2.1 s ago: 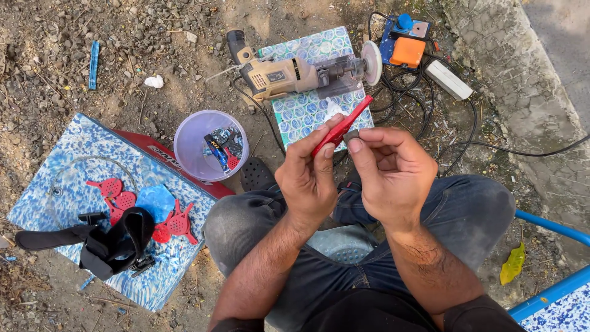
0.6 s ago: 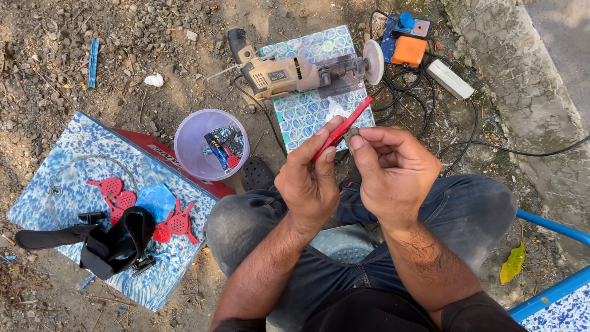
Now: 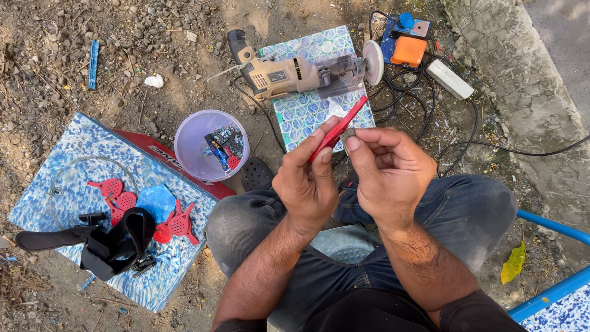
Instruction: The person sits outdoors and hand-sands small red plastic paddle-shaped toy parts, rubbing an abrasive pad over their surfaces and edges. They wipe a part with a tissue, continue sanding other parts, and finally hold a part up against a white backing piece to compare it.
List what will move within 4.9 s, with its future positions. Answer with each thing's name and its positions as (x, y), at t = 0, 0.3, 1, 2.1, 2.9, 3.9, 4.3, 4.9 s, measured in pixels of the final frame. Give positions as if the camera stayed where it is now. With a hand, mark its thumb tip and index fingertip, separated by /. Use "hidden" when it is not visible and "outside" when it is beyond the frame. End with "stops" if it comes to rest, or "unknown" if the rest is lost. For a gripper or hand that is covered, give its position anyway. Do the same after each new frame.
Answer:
red plastic paddle-shaped part: (335, 132) (334, 132) (332, 130) (326, 129) (338, 136) (321, 132) (319, 132) (320, 119)
small metal scraper blade: (348, 135) (345, 138) (340, 136) (367, 121) (378, 97) (330, 141) (352, 106) (351, 111)
left hand: (326, 148)/(318, 135) (327, 147)/(318, 133) (325, 144)/(314, 130) (310, 137)/(308, 127) (321, 137)/(324, 126) (301, 123)/(317, 123) (302, 125)/(317, 125) (308, 122)/(313, 115)
right hand: (355, 141)/(361, 134) (349, 142)/(356, 136) (344, 140)/(352, 134) (371, 124)/(367, 112) (359, 113)/(382, 78) (329, 145)/(343, 138) (353, 106)/(364, 106) (328, 148)/(353, 104)

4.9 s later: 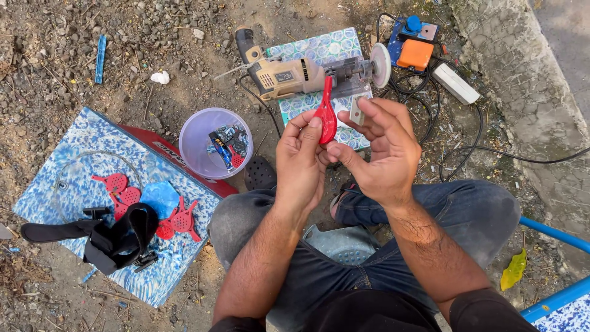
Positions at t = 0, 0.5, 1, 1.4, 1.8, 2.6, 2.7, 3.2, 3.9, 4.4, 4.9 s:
red plastic paddle-shaped part: (325, 118) (328, 128) (335, 134) (348, 128) (349, 132) (350, 138) (349, 137) (348, 135) (351, 134) stops
small metal scraper blade: (358, 110) (339, 131) (351, 121) (385, 95) (378, 92) (405, 99) (391, 113) (364, 115) (389, 95) (366, 126) (380, 105)
left hand: (313, 121)/(319, 114) (315, 123)/(330, 117) (322, 126)/(338, 122) (342, 135)/(337, 119) (350, 139)/(342, 132) (354, 141)/(354, 127) (354, 140)/(352, 125) (358, 146)/(350, 124) (353, 142)/(352, 123) (339, 147)/(349, 122) (337, 144)/(346, 123)
right hand: (333, 147)/(360, 103) (340, 135)/(351, 128) (352, 124)/(362, 122) (388, 108)/(390, 87) (365, 120)/(388, 84) (410, 104)/(412, 99) (394, 116)/(411, 102) (371, 119)/(373, 111) (394, 99)/(403, 88) (373, 132)/(380, 123) (387, 112)/(394, 102)

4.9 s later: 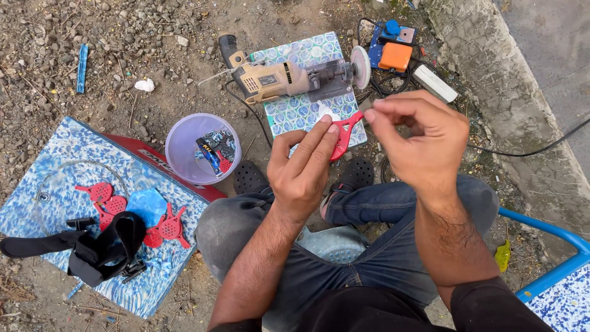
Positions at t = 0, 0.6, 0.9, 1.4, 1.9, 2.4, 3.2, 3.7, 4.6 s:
red plastic paddle-shaped part: (341, 135) (341, 138) (339, 136) (337, 140) (336, 136) (333, 139) (336, 136) (336, 140) (328, 134)
small metal scraper blade: (366, 107) (355, 125) (349, 138) (381, 104) (338, 146) (353, 131) (337, 155) (377, 100) (354, 94)
left hand: (326, 147)/(333, 125) (326, 147)/(332, 127) (322, 147)/(329, 127) (321, 147)/(328, 128) (319, 146)/(326, 127) (317, 145)/(323, 128) (323, 149)/(327, 128) (323, 148)/(327, 132) (322, 135)/(312, 134)
right hand: (373, 113)/(379, 104) (364, 128)/(373, 123) (354, 144)/(365, 138) (384, 109)/(397, 108) (343, 153)/(354, 148) (356, 138)/(369, 134) (345, 159)/(356, 152) (382, 106)/(391, 101) (339, 124)/(353, 88)

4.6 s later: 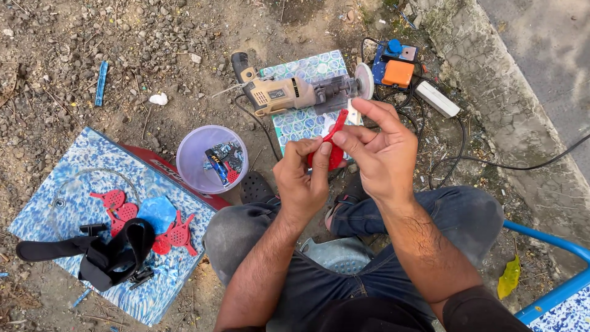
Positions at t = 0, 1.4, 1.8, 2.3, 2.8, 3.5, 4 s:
red plastic paddle-shaped part: (331, 146) (351, 138) (359, 150) (379, 206) (352, 175) (352, 161) (359, 154)
small metal scraper blade: (355, 109) (392, 97) (403, 107) (454, 159) (409, 140) (397, 123) (402, 114)
left hand: (325, 146)/(315, 146) (335, 152)/(327, 149) (350, 173)/(340, 132) (363, 224)/(356, 184) (335, 170)/(342, 167) (350, 173)/(340, 157) (346, 169)/(343, 160)
right hand: (341, 136)/(354, 103) (377, 122)/(400, 88) (389, 134)/(411, 105) (427, 192)/(466, 158) (382, 164)/(418, 132) (366, 158)/(405, 119) (381, 138)/(409, 108)

